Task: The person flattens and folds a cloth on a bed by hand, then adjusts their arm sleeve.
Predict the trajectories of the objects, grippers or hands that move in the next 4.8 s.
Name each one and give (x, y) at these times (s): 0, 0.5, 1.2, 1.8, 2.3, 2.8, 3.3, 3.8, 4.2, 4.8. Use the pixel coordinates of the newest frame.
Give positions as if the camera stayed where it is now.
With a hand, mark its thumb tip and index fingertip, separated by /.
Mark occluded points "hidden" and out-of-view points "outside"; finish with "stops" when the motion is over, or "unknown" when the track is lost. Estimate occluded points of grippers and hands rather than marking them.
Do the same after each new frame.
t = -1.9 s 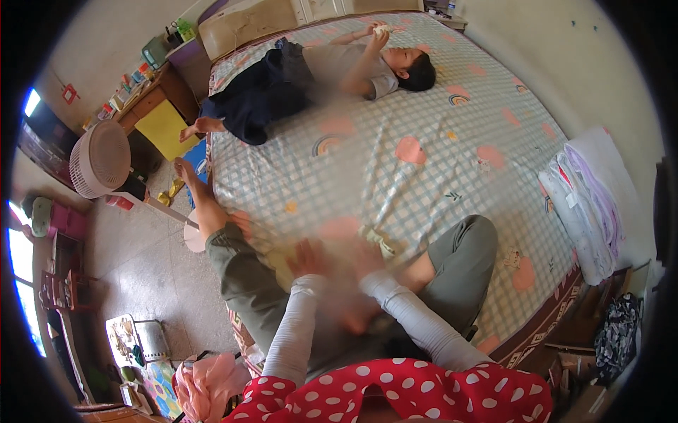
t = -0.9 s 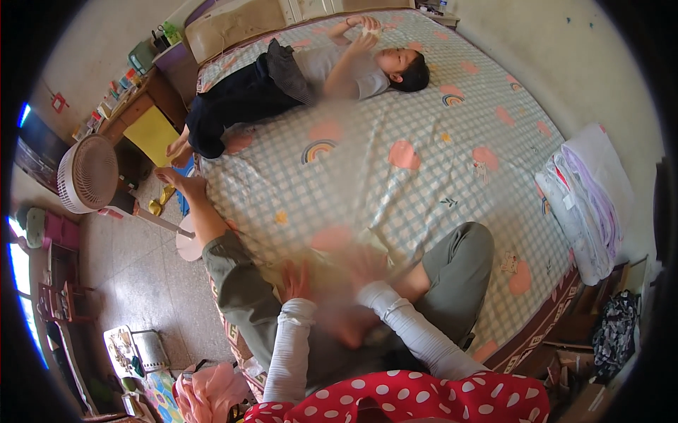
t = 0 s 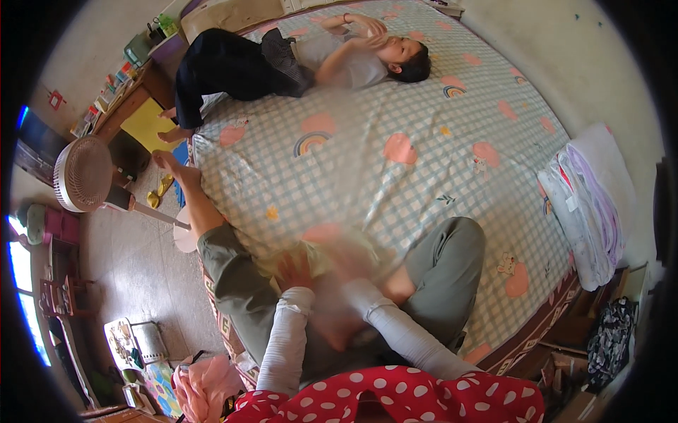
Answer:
pale green cloth: (325, 260) (309, 233) (275, 146) (292, 203) (304, 249) (306, 256) (308, 258) (318, 253) (323, 250) (308, 236)
left hand: (315, 276)/(299, 251) (297, 248)/(298, 231) (279, 156)/(262, 139) (292, 217)/(274, 199) (307, 261)/(287, 239) (309, 269)/(291, 247) (307, 271)/(291, 249) (314, 264)/(302, 243) (315, 261)/(306, 240) (310, 250)/(297, 234)
right hand: (337, 262)/(337, 253) (325, 233)/(319, 221) (282, 142)/(286, 119) (297, 214)/(307, 183) (310, 253)/(315, 227) (312, 262)/(316, 236) (312, 265)/(316, 240) (325, 259)/(319, 246) (330, 256)/(322, 244) (319, 242)/(313, 224)

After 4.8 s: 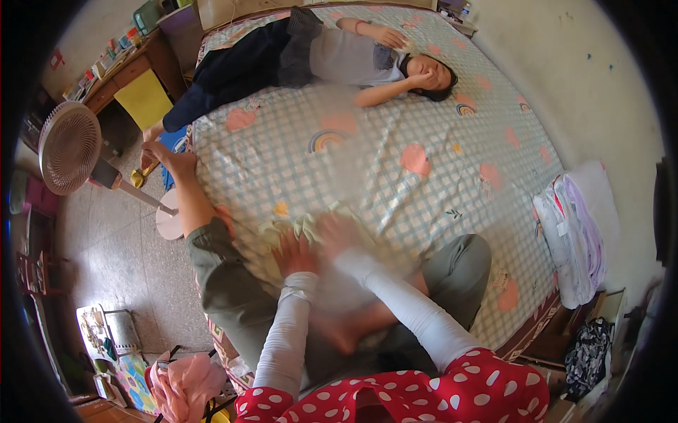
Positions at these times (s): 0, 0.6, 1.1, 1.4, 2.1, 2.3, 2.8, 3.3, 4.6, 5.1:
pale green cloth: (312, 235) (295, 185) (286, 147) (281, 166) (299, 246) (299, 260) (306, 265) (304, 270) (303, 268) (306, 257)
left hand: (312, 249)/(301, 231) (293, 197)/(285, 178) (284, 155)/(273, 139) (282, 180)/(269, 161) (298, 263)/(285, 240) (301, 276)/(290, 251) (308, 285)/(294, 256) (306, 290)/(292, 259) (304, 287)/(292, 257) (298, 266)/(299, 248)
right hand: (324, 242)/(319, 222) (311, 190)/(310, 180) (293, 153)/(296, 135) (292, 175)/(297, 154) (309, 261)/(310, 238) (314, 271)/(313, 251) (322, 281)/(319, 262) (318, 289)/(315, 266) (314, 288)/(316, 263) (318, 272)/(312, 256)

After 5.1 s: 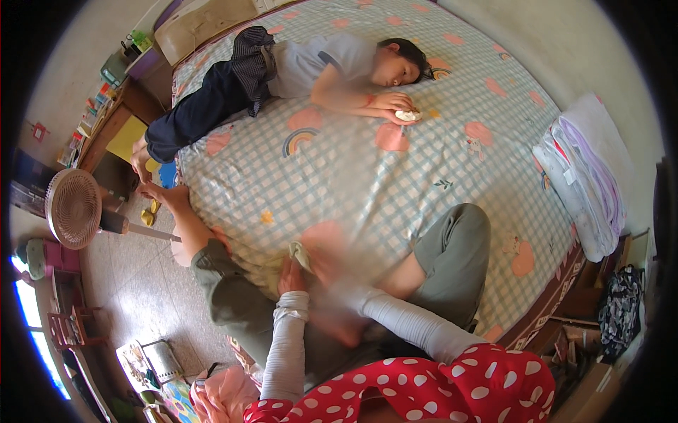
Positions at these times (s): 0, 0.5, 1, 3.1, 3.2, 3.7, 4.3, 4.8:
pale green cloth: (303, 259) (249, 152) (267, 155) (318, 261) (316, 259) (312, 256) (329, 257) (325, 259)
left hand: (299, 268)/(296, 252) (256, 169)/(246, 148) unknown
right hand: (316, 272)/(308, 257) (272, 162)/(260, 147) (272, 157)/(275, 134) (323, 269)/(324, 239) (323, 267)/(321, 241) (320, 256)/(317, 239) unknown

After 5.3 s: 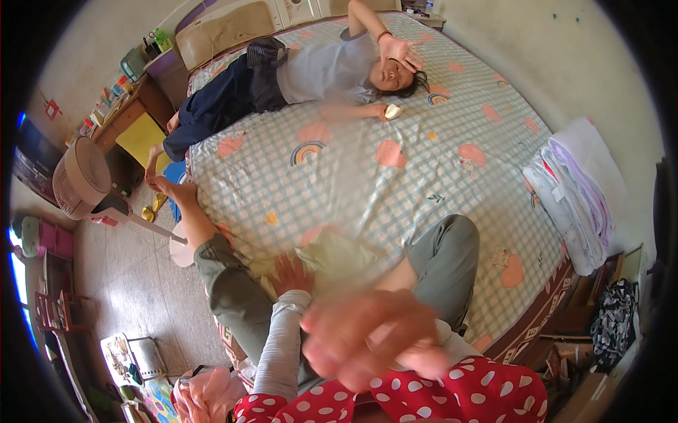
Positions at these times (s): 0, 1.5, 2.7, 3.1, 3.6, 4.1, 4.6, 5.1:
pale green cloth: (326, 261) (315, 267) (275, 182) (287, 231) (317, 274) (308, 266) (276, 187) (285, 188)
left hand: (311, 275)/(295, 256) (294, 278)/(285, 265) (266, 198)/(255, 182) (281, 248)/(271, 229) (299, 285)/(294, 269) (295, 282)/(292, 259) (260, 195)/(236, 170) (277, 197)/(262, 185)
right hand: (447, 362)/(351, 380) (339, 259)/(340, 250) (278, 185)/(284, 161) (295, 237)/(299, 210) (317, 296)/(317, 270) (326, 268)/(324, 259) (299, 170)/(299, 142) (299, 186)/(299, 170)

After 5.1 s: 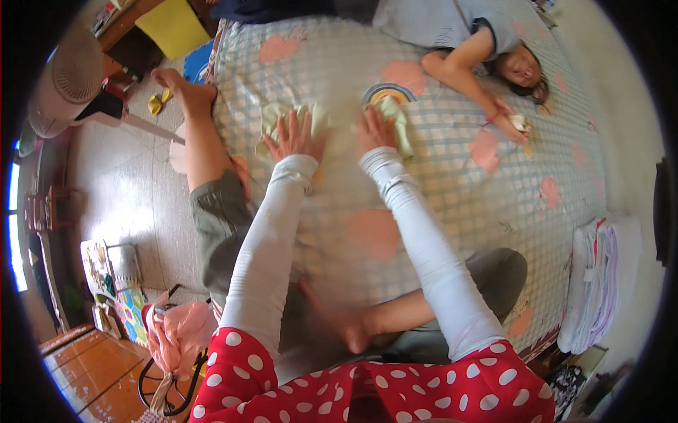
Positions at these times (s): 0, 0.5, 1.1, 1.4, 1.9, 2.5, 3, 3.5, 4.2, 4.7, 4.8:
pale green cloth: (335, 127) (336, 211) (342, 254) (346, 210) (324, 94) (327, 127) (322, 213) (327, 219) (339, 221) (326, 203) (321, 198)
left hand: (321, 135)/(305, 112) (320, 221)/(305, 195) (317, 243)/(319, 228) (320, 215)/(318, 195) (303, 105)/(285, 78) (316, 148)/(298, 124) (315, 219)/(303, 196) (320, 228)/(315, 205) (313, 236)/(324, 217) (312, 232)/(308, 212) (313, 228)/(295, 203)
right hand: (353, 130)/(360, 110) (345, 226)/(356, 202) (368, 252)/(367, 249) (377, 211)/(373, 206) (354, 93)/(363, 67) (336, 148)/(353, 128) (339, 238)/(350, 213) (345, 243)/(355, 222) (348, 244)/(348, 238) (346, 227)/(344, 210) (341, 222)/(347, 195)

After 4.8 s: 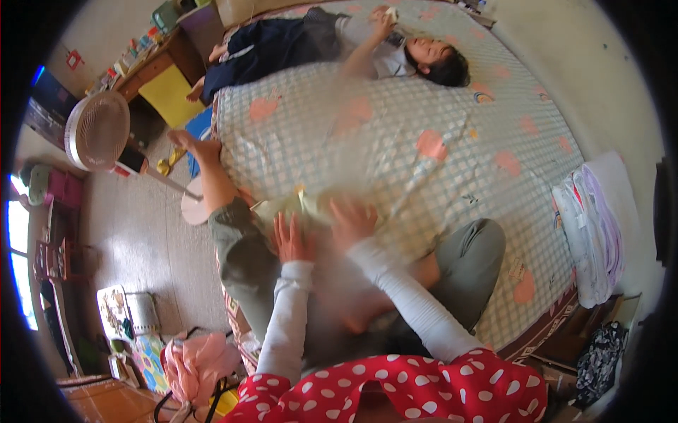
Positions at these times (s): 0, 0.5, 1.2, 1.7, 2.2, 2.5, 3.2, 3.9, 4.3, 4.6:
pale green cloth: (316, 209) (329, 209) (327, 216) (344, 152) (345, 149) (346, 170) (364, 254) (315, 145) (322, 150) (328, 186)
left hand: (312, 235)/(295, 214) (322, 233)/(312, 213) (318, 233)/(315, 212) (329, 185)/(318, 156) (335, 165)/(323, 148) (343, 185)/(336, 169) (361, 272)/(360, 260) (302, 160)/(285, 137) (314, 165)/(300, 148) (321, 203)/(308, 185)
right hand: (335, 227)/(335, 203) (338, 226)/(341, 214) (335, 243)/(338, 236) (366, 171)/(368, 146) (349, 151)/(364, 130) (352, 180)/(357, 158) (374, 273)/(374, 266) (340, 144)/(344, 123) (327, 160)/(333, 139) (333, 201)/(337, 180)

